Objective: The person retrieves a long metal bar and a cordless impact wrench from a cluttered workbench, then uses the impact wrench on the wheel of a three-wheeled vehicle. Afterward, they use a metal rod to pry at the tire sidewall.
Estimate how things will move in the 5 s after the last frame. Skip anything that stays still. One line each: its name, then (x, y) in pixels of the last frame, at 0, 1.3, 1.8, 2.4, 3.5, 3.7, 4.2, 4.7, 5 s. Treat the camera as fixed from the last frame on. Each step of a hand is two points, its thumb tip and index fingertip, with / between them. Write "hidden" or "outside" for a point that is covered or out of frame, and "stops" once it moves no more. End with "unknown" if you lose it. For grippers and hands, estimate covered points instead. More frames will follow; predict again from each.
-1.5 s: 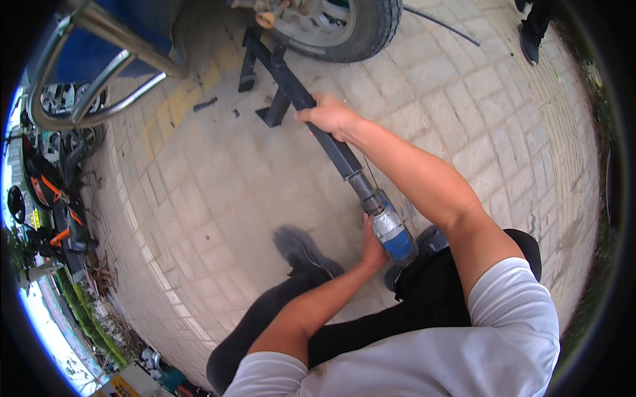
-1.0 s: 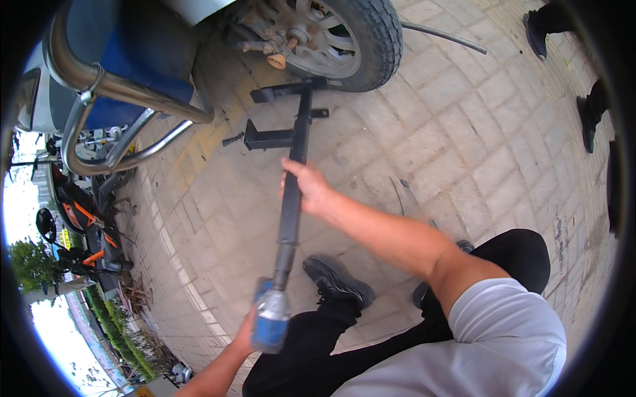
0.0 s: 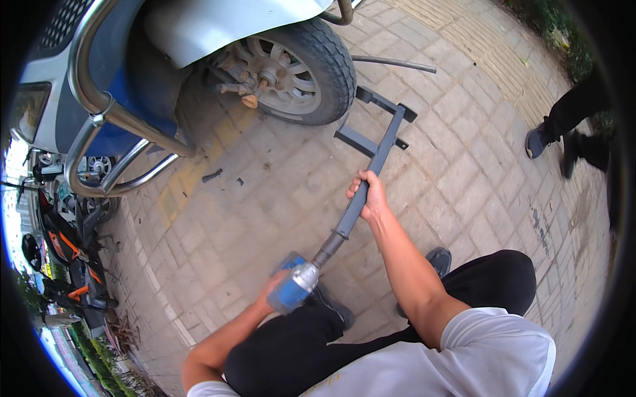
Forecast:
dark metal bar clamp tool: (378, 162) (359, 152) (360, 156) (364, 124) (346, 157) (336, 142) (334, 143) (355, 150) (351, 159)
blue cordless impact wrench: (294, 286) (290, 292) (283, 293) (274, 288) (267, 273) (266, 275) (263, 282) (272, 274) (278, 269)
left hand: (295, 288)/(295, 275) (297, 281)/(298, 275) (302, 295)/(295, 277) (302, 288)/(295, 276) (259, 210)/(257, 197) (384, 113)/(342, 105) (372, 84)/(337, 84) (359, 79)/(314, 79) (353, 71)/(316, 73)
right hand: (360, 171)/(361, 175) (350, 163)/(345, 161) (343, 165)/(343, 168) (347, 137)/(345, 136) (329, 167)/(327, 171) (329, 166)/(322, 167) (332, 171)/(324, 171) (331, 176)/(324, 177) (331, 177)/(331, 177)

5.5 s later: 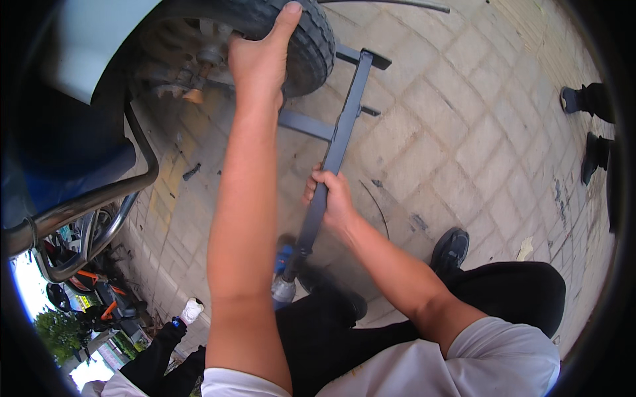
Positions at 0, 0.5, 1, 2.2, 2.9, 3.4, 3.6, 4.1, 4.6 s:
left hand: (298, 8)/(279, 14) (214, 249)/(220, 264) (290, 267)/(285, 253) (298, 275)/(297, 260) (289, 271)/(292, 263) (291, 273)/(294, 265) (291, 272)/(293, 263) (291, 272)/(293, 260) (291, 269)/(295, 256)
right hand: (316, 174)/(317, 169) (321, 159)/(320, 160) (322, 153)/(320, 153) (321, 148)/(318, 149) (325, 148)/(321, 148) (328, 147)/(325, 147) (327, 146)/(325, 146) stops

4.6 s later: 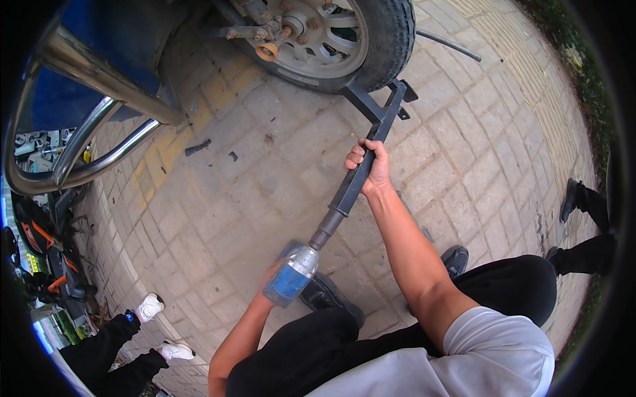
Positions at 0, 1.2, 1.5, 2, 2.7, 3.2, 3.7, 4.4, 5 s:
dark metal bar clamp tool: (378, 134) (377, 134) (376, 133) (376, 135) (376, 134) (376, 132) (369, 134) stops
blue cordless impact wrench: (292, 275) (284, 270) (285, 269) (286, 269) (287, 265) (288, 264) (274, 263) (261, 271) (261, 270)
left hand: (298, 269)/(302, 257) (302, 273)/(300, 257) (304, 272)/(302, 255) (282, 262)/(285, 247) (273, 256)/(278, 248) (274, 254)/(280, 244) (264, 254)/(272, 239) (256, 261)/(259, 254) (257, 257)/(264, 241)
right hand: (367, 140)/(363, 142) (364, 138)/(360, 141) (364, 137)/(361, 140) (365, 136)/(362, 140) (363, 136)/(362, 142) (362, 135)/(361, 142) (353, 135)/(351, 141) (346, 136)/(346, 143) (348, 135)/(347, 141)

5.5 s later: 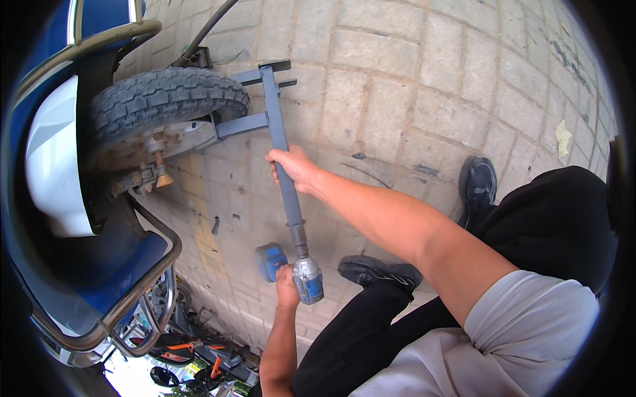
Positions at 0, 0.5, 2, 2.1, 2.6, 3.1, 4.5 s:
blue cordless impact wrench: (306, 280) (305, 279) (308, 273) (316, 269) (313, 270) (314, 269) (321, 268)
left hand: (300, 274)/(296, 270) (297, 272)/(293, 258) (299, 261)/(301, 257) (302, 260)/(306, 258) (305, 268)/(304, 261) (300, 261)/(305, 256) (314, 265)/(312, 258)

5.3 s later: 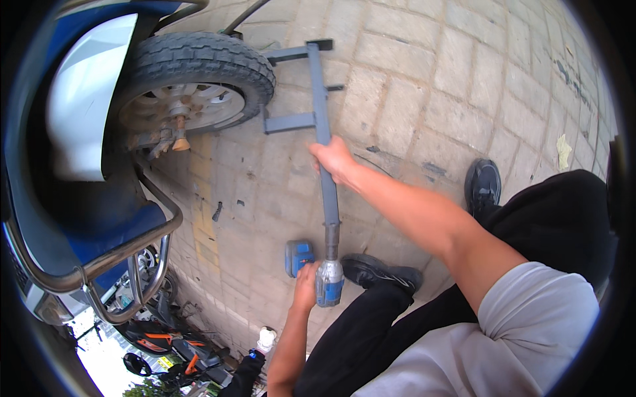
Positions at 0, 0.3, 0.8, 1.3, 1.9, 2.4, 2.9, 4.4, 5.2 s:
dark metal bar clamp tool: (324, 134) (362, 171) (270, 243) stops
blue cordless impact wrench: (327, 281) (309, 304) (305, 332) (312, 327) (319, 321) stops
long metal rod (jack handle): (250, 11) (250, 11) (250, 11) (250, 11) outside (263, 14) (273, 3) (207, 187) (320, 15)
vehicle front wheel with tire: (191, 86) (191, 86) (191, 86) (191, 86) (219, 76) (229, 82) (221, 82) (204, 88) (204, 88)
left hand: (316, 277)/(319, 263) (304, 299)/(307, 289) (324, 329)/(320, 323) (271, 275)/(269, 270) (215, 58)/(214, 81) (227, 57)/(216, 98) (223, 57)/(213, 97) (142, 196)/(92, 190) (306, 24)/(318, 27)
right hand: (312, 147)/(318, 151) (339, 199)/(344, 198) (301, 268)/(313, 259) outside outside (320, 6)/(328, 5) (338, 2)/outside (261, 158)/(288, 158) (325, 25)/(341, 27)

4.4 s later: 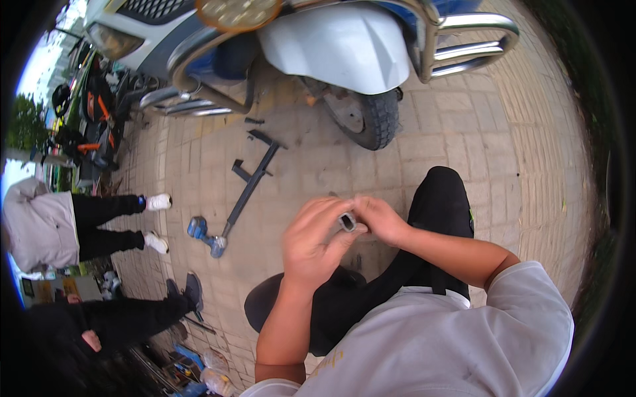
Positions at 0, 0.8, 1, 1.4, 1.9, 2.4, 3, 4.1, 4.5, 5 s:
long metal rod (jack handle): (348, 221) (424, 164) (416, 153) (417, 153) (426, 147) (422, 152) (419, 152) (431, 145) (427, 149) (427, 165)
left hand: (353, 227)/(346, 204) (422, 152)/(422, 158) (412, 143)/(415, 148) (413, 140)/(415, 141) (418, 132)/(422, 135) (417, 137)/(420, 141) (415, 136)/(418, 139) (428, 126)/(429, 136) (426, 132)/(426, 141) (431, 149)/(430, 160)
right hand: (350, 212)/(350, 214) (424, 166)/(426, 173) (418, 156)/(419, 160) (419, 153)/(419, 154) (428, 145)/(423, 145) (423, 151)/(420, 154) (421, 152)/(418, 152) (439, 158)/(447, 177) (437, 159)/(442, 177) (437, 184)/(441, 200)

